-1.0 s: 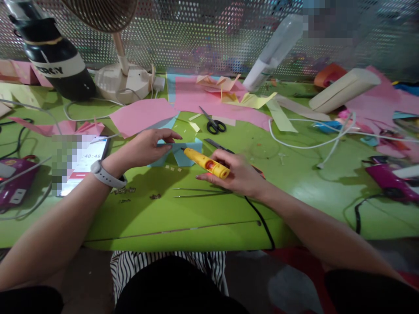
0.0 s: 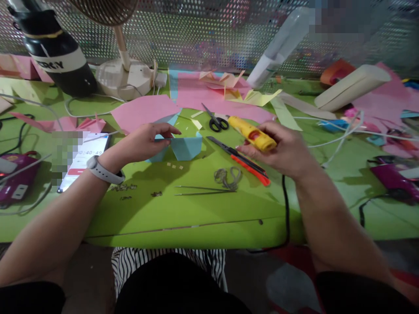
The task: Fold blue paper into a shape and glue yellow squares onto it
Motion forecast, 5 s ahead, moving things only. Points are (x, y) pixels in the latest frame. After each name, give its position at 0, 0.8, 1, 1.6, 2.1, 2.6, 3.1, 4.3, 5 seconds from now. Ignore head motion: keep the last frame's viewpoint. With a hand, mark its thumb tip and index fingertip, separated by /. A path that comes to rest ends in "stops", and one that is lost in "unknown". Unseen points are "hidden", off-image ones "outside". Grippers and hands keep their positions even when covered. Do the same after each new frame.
yellow hot glue gun: (252, 134) (245, 142) stops
metal tweezers: (204, 190) (207, 178) (211, 170) (207, 169) (207, 171) (207, 170) (207, 170) (202, 169) (201, 171)
right hand: (236, 150)/(251, 143) (205, 182)/(208, 181) (209, 173)/(205, 170) (204, 173)/(203, 171) (203, 172)/(204, 174) (202, 174)/(202, 171) (203, 172)/(205, 173) (198, 172)/(199, 173) (198, 174)/(201, 176)

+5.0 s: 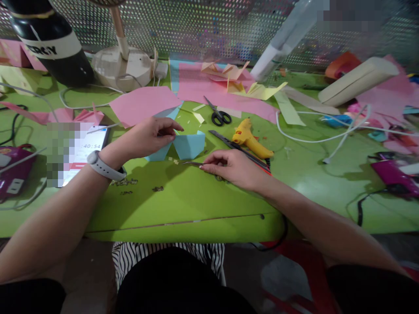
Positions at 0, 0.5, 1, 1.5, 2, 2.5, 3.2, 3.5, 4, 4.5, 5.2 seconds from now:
metal tweezers: (204, 165) (200, 167) (195, 167) (198, 166) (215, 146) (216, 144) (216, 144) (216, 144) (216, 145) (215, 145) (219, 134)
tiny yellow paper square: (177, 162) (176, 162) (174, 161) (176, 161) (188, 146) (188, 144) (187, 143) (187, 144) (187, 144) (187, 145) hidden
left hand: (175, 139)/(182, 133) (174, 141)/(183, 134) (175, 142)/(183, 134) (175, 142)/(182, 134) (179, 144)/(185, 132) (179, 144)/(186, 132) (180, 144)/(187, 134) (183, 145)/(186, 137) (185, 145)/(185, 144) (186, 144)/(183, 145) (190, 147)/(186, 145)
right hand: (200, 168)/(203, 170) (196, 168)/(201, 171) (189, 170)/(199, 170) (195, 168)/(202, 169) (208, 152)/(214, 153) (207, 149)/(213, 151) (207, 150)/(211, 152) (207, 151)/(212, 152) (207, 151)/(211, 152) (206, 152)/(211, 153) (201, 149)/(206, 146)

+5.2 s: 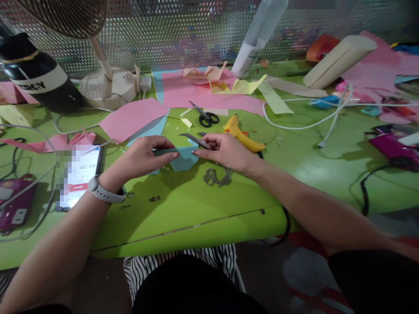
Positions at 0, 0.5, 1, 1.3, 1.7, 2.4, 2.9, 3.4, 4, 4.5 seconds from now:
yellow hot glue gun: (238, 133) (238, 133) (238, 133) (238, 133) (236, 133) (204, 167) (198, 170) stops
metal tweezers: (199, 142) (197, 144) (202, 139) (207, 179) (197, 183) stops
folded blue paper shape: (172, 158) (170, 161) (161, 154) (160, 152) (165, 150) (161, 156) stops
left hand: (179, 156)/(176, 154) (181, 155)/(174, 153) (156, 153)/(157, 148) (152, 149)/(156, 142) (171, 146)/(167, 147) (166, 158)/(164, 157) (166, 158)/(162, 161) stops
right hand: (189, 156)/(196, 151) (190, 156)/(196, 155) (196, 147)/(199, 146) (207, 166)/(208, 163) (237, 148)/(242, 140) (205, 181)/(208, 171) (199, 185)/(203, 172) (197, 183)/(203, 173) (200, 180)/(204, 174) (201, 179)/(206, 173)

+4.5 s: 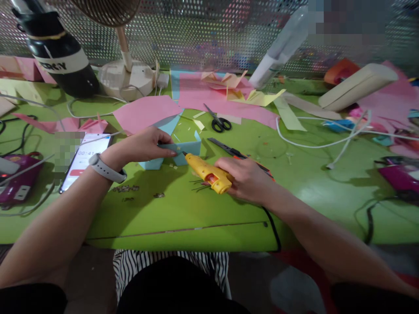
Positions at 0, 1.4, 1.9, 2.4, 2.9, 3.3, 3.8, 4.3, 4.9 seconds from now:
yellow hot glue gun: (209, 174) (247, 147) stops
metal tweezers: (205, 184) (205, 184) (221, 165) (207, 175) (198, 185) (195, 178) (198, 169) stops
left hand: (177, 156)/(172, 157) (172, 151)/(169, 149) (174, 150)/(175, 144) stops
right hand: (209, 181)/(214, 176) (239, 166)/(234, 159) (237, 170)/(236, 167) (220, 177)/(221, 182) (201, 188)/(211, 189) (198, 181)/(197, 183) (204, 174)/(200, 171) stops

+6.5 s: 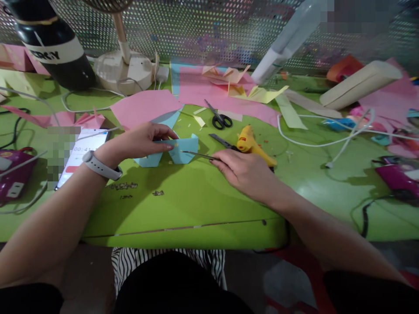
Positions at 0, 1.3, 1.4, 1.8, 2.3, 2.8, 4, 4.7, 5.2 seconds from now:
left hand: (173, 150)/(176, 142) (173, 147)/(175, 140) (174, 146)/(176, 139) (173, 145)/(178, 138) (175, 146)/(179, 138) (175, 147)/(180, 139) (176, 150)/(181, 142) (176, 150)/(183, 140) (176, 149)/(184, 135)

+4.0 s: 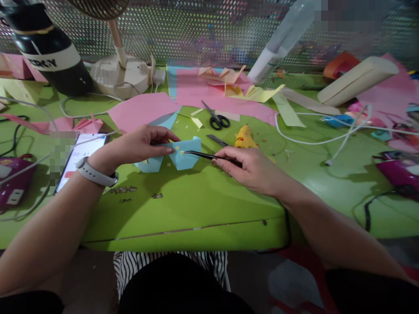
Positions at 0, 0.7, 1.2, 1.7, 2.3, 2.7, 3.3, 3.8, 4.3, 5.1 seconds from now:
metal tweezers: (211, 157) (208, 159) (211, 157) (214, 144) (204, 149) (210, 145) (200, 167) (198, 179) stops
folded blue paper shape: (169, 154) (170, 154) (169, 154) (172, 156) (171, 160) (173, 157) (163, 149) (163, 149) (169, 152) (158, 159)
tiny yellow paper square: (177, 148) (178, 149) (178, 149) (179, 151) (180, 151) (181, 150) (172, 141) (172, 142) hidden hidden
tiny yellow paper square: (182, 153) (182, 154) (182, 153) (183, 156) (185, 156) (185, 156) (177, 146) (178, 147) hidden hidden
left hand: (173, 153)/(179, 144) (174, 152)/(180, 142) (173, 151)/(182, 137) (173, 153)/(182, 141) (184, 160)/(188, 144) (175, 161)/(179, 135) (164, 148)/(166, 144) (169, 151)/(170, 133) (182, 149)/(181, 130) (170, 161)/(175, 138)
right hand: (213, 162)/(213, 166) (210, 163)/(213, 168) (211, 163)/(214, 167) (208, 159)/(212, 158) (197, 163)/(203, 165) (199, 157)/(207, 161) (199, 170)/(200, 172) (243, 146)/(242, 135) (250, 154)/(258, 150) (228, 167)/(234, 151)

